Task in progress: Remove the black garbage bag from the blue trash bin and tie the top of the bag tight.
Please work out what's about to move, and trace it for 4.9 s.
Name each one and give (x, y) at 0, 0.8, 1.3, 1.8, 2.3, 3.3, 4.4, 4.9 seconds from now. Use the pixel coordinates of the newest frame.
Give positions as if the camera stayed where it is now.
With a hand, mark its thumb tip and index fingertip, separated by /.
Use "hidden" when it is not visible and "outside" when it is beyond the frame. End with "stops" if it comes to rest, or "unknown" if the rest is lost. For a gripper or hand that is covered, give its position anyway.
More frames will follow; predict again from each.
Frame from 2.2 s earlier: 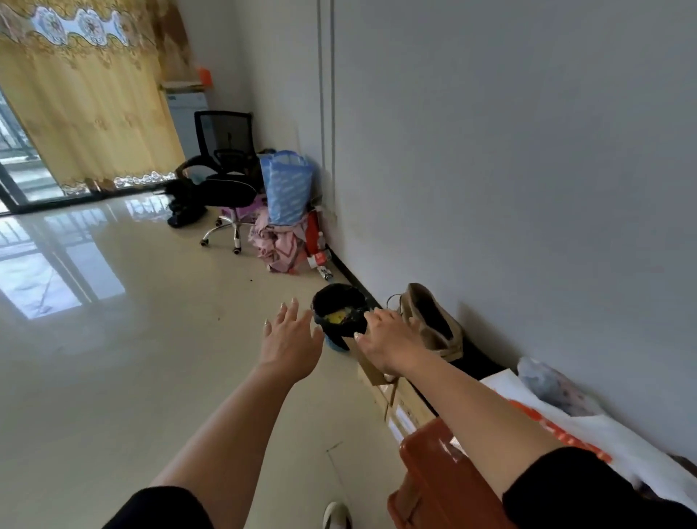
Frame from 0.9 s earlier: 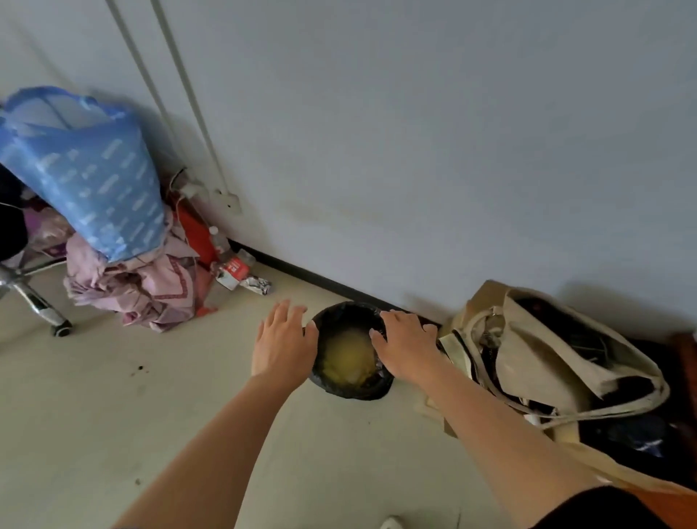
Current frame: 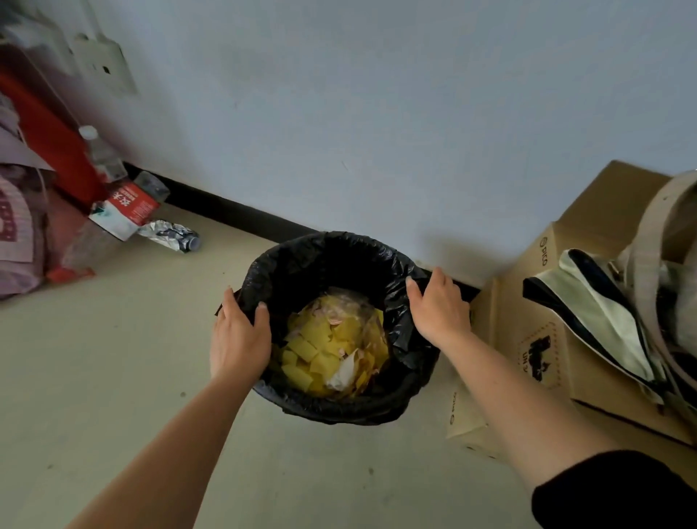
left hand: (261, 300)/(230, 284) (234, 313)/(238, 313) (277, 297)/(278, 293) (305, 314)/(296, 300) (282, 303)/(282, 280) (300, 360)/(306, 358) (303, 329)/(296, 338) (295, 329)/(282, 314)
right hand: (409, 277)/(434, 271) (396, 283)/(397, 265) (342, 301)/(352, 320) (335, 249)/(345, 210) (333, 239)/(332, 246) (315, 430)/(312, 405) (340, 382)/(359, 397) (404, 344)/(437, 284)

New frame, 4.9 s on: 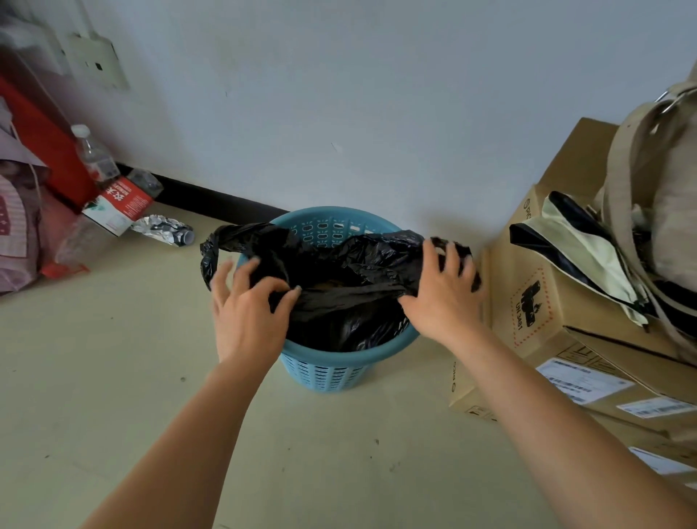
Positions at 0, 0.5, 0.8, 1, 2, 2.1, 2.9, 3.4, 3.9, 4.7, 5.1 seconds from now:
black garbage bag with yellow scraps: (343, 286) (345, 294) (334, 294) (341, 292) (284, 224) (259, 185) (66, 408) (69, 411) (64, 412) (41, 413) (40, 412)
left hand: (294, 285)/(281, 274) (261, 298)/(246, 264) (263, 273)/(273, 264) (288, 241)/(288, 228) (200, 171)/(238, 168) (146, 126)/(191, 115) outside outside outside outside outside
right hand: (401, 298)/(429, 238) (417, 299)/(439, 267) (392, 291)/(397, 286) (393, 285)/(388, 269) (375, 158)/(372, 139) (361, 116)/(360, 89) (152, 357)/(167, 330) (183, 327)/(182, 316) (119, 325)/(176, 276) (131, 195)/(153, 235) (75, 201)/(109, 203)

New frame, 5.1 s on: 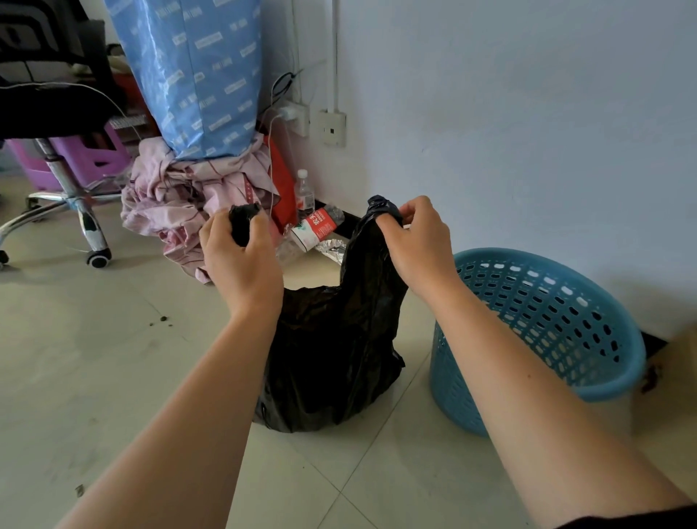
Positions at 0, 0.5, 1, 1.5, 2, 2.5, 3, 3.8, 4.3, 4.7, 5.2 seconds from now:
black garbage bag with yellow scraps: (330, 347) (339, 353) (346, 365) (343, 367) (340, 367) (340, 372) (333, 373) (329, 382) (332, 388) stops
left hand: (258, 213)/(260, 223) (284, 191)/(294, 210) (280, 208)/(288, 203) (385, 272)/(312, 214) (324, 255)/(330, 253) (329, 253)/(342, 260) (302, 256)/(327, 274) (328, 314)/(331, 287) (307, 301)/(308, 288) (305, 300)/(300, 292) (307, 303)/(307, 287)
right hand: (382, 209)/(392, 214) (385, 187)/(380, 204) (383, 191)/(381, 216) (357, 210)/(358, 204) (367, 211)/(377, 239) (350, 238)/(352, 254) (349, 247)/(351, 250) (340, 316)/(335, 276) (327, 314)/(338, 305) (321, 325)/(324, 325) (340, 285)/(324, 303)

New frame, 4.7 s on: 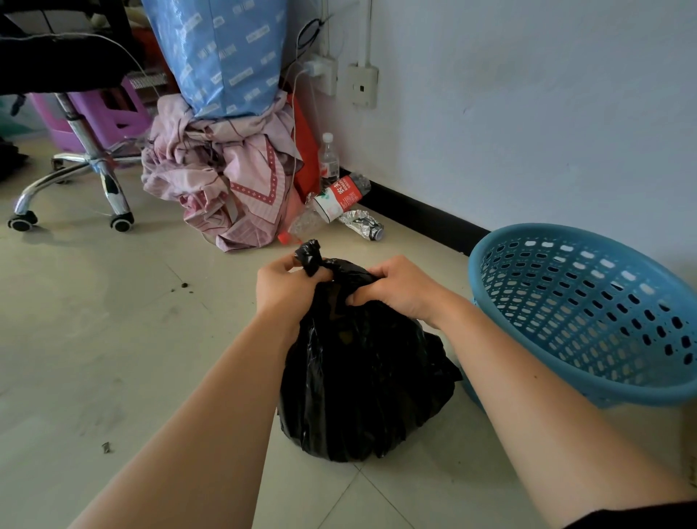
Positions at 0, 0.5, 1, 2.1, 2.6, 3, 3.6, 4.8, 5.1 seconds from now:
black garbage bag with yellow scraps: (362, 373) (360, 371) (362, 375) (352, 350) (355, 352) (353, 356) (352, 366) (356, 383) (356, 387)
left hand: (331, 273)/(326, 263) (334, 277)/(334, 258) (338, 276)/(343, 262) (278, 297)/(285, 310) (311, 292)/(314, 306) (296, 304)/(298, 318) (277, 327)/(277, 335) (359, 327)/(360, 312) (384, 332)/(371, 315)
right hand: (348, 301)/(352, 302) (371, 258)/(351, 277) (349, 243)/(348, 247) (403, 266)/(395, 282) (371, 275)/(377, 306) (381, 280)/(383, 301) (389, 299)/(393, 314) (332, 277)/(344, 262) (353, 241)/(353, 240)

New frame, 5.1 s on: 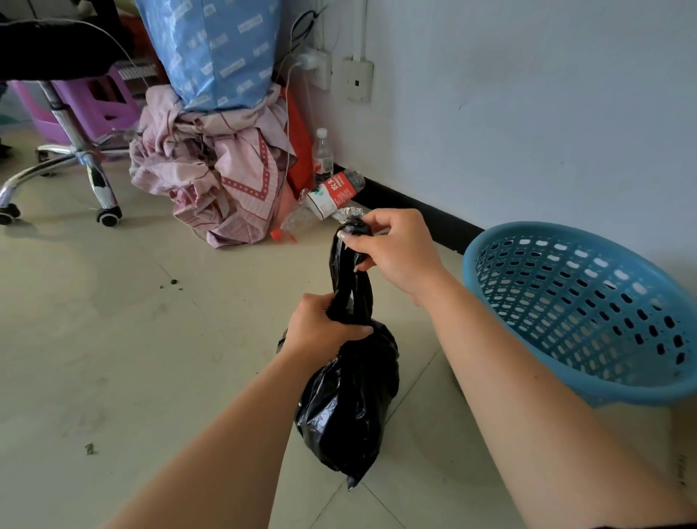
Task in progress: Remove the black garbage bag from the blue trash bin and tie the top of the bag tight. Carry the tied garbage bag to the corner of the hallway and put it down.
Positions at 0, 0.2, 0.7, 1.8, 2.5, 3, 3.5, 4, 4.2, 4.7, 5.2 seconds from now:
left hand: (377, 330)/(364, 313) (378, 328)/(355, 321) (358, 330)/(347, 336) unknown
right hand: (346, 237)/(347, 237) (333, 239)/(334, 234) (364, 209)/(368, 214) unknown

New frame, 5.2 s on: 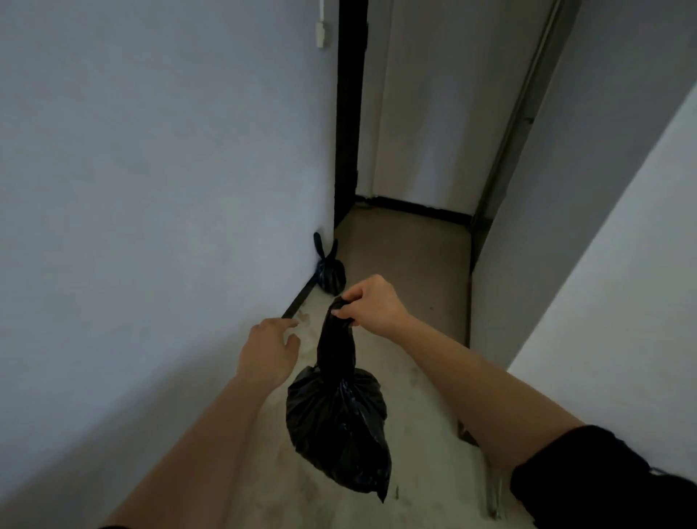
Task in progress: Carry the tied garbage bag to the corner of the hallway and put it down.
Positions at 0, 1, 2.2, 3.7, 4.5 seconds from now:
black garbage bag with yellow scraps: (340, 420) (343, 220) (318, 259) (340, 217) hidden
left hand: (292, 334)/(296, 321) (315, 187)/(313, 181) (296, 225)/(298, 213) (308, 234)/(291, 233) (292, 500)/outside
right hand: (338, 309)/(342, 312) (337, 201)/(343, 206) (320, 253)/(323, 256) (316, 231)/(307, 233) (264, 473)/(221, 490)

